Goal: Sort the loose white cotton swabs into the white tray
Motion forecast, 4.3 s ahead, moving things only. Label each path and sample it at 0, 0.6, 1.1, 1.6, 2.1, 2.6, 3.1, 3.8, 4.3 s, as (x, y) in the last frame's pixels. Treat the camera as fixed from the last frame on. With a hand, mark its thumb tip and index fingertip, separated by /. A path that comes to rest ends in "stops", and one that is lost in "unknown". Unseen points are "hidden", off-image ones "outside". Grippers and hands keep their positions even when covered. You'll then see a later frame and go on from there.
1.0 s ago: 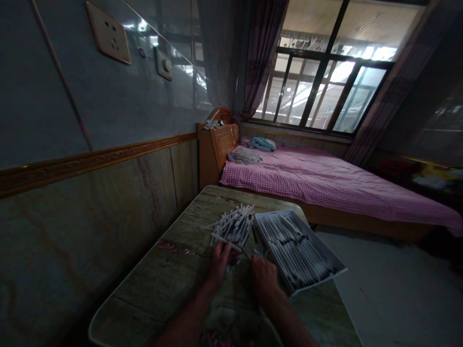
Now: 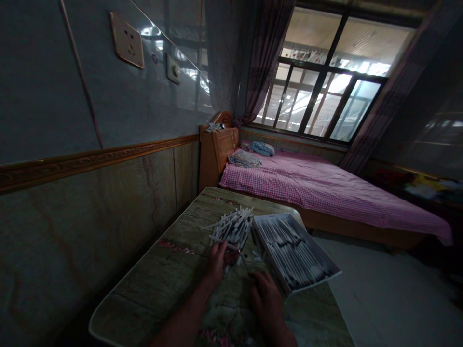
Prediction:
white pen-like stick: (226, 244) (227, 244) (229, 244) (226, 240) (231, 243) (235, 245) stops
thin pen refill: (245, 266) (248, 267) (246, 257) hidden hidden hidden hidden hidden hidden
left hand: (229, 241)/(227, 245) (232, 241)/(229, 245) (234, 241)/(231, 244) (225, 235)/(224, 237) (237, 243)/(232, 243) (241, 246)/(236, 244) (243, 247)/(238, 246) stops
right hand: (256, 287)/(249, 275) (261, 285)/(252, 270) (255, 264)/(246, 257) (250, 255)/(244, 254) (254, 256)/(249, 256) (251, 263)/(249, 259) (252, 262)/(249, 258) (254, 260)/(252, 256) (255, 259)/(253, 257)

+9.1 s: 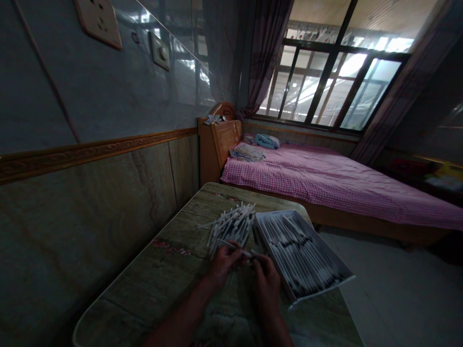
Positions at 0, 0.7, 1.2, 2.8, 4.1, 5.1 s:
right hand: (256, 261)/(253, 260) (252, 263)/(250, 254) (253, 261)/(252, 257) (256, 261)/(250, 273) (258, 260)/(253, 254) (249, 278)/(245, 278)

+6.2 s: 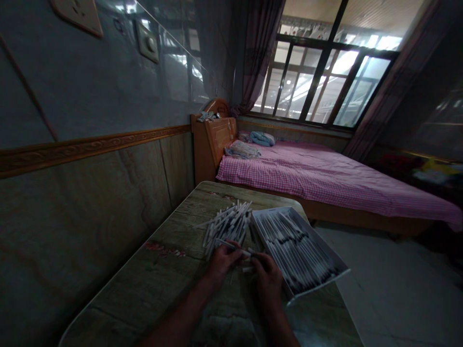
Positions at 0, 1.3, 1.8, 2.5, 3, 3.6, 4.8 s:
right hand: (254, 259)/(252, 256) (254, 260)/(251, 266) (255, 258)/(252, 269) (253, 258)/(250, 271) unknown

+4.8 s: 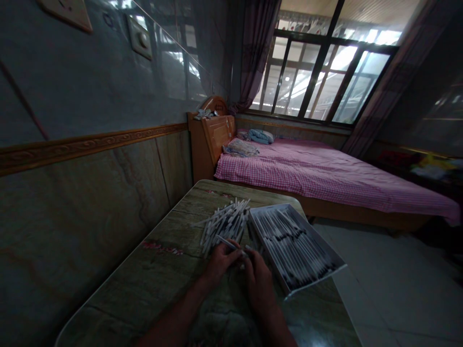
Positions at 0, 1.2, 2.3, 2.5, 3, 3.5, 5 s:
white pen-like stick: (234, 246) (266, 244) (262, 241) hidden hidden hidden hidden
pile of white sticks: (226, 223) (226, 223) (226, 223) (226, 223) (228, 232) (233, 233) (233, 253)
left hand: (244, 250)/(238, 249) (239, 244)/(235, 245) (230, 240)/(228, 240) (220, 235)/(220, 234) (235, 209)/(233, 202) (249, 208)/(248, 200) (218, 237)/(218, 227)
right hand: (248, 258)/(243, 257) (279, 253)/(276, 254) (279, 260)/(272, 251) (254, 264)/(249, 250) (261, 266)/(258, 248) (269, 261)/(265, 245) (270, 261)/(266, 242)

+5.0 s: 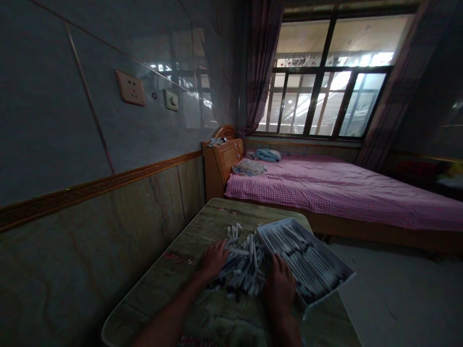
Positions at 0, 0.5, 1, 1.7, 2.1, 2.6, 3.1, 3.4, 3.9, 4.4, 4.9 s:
pile of white sticks: (239, 263) (240, 270) (239, 267) (232, 255) stops
white pen-like stick: hidden hidden hidden hidden (227, 272) (220, 276) (218, 274) stops
thin pen refill: hidden hidden hidden hidden hidden hidden hidden (261, 268) (244, 275) (235, 278) hidden
left hand: (227, 250)/(228, 241) (226, 298)/(225, 263) (240, 301)/(236, 263) (227, 267)/(224, 256) (222, 280)/(226, 282) (223, 276)/(226, 277) (221, 274)/(223, 274) (218, 271)/(217, 274) stops
right hand: (275, 273)/(271, 255) (298, 321)/(297, 297) (260, 299)/(263, 276) (249, 281)/(247, 281) (235, 294)/(226, 287) (255, 264)/(246, 261) (255, 256)/(251, 257) (260, 271)/(257, 269) (248, 281)/(244, 278) (240, 283)/(238, 276) (250, 304)/(246, 305)

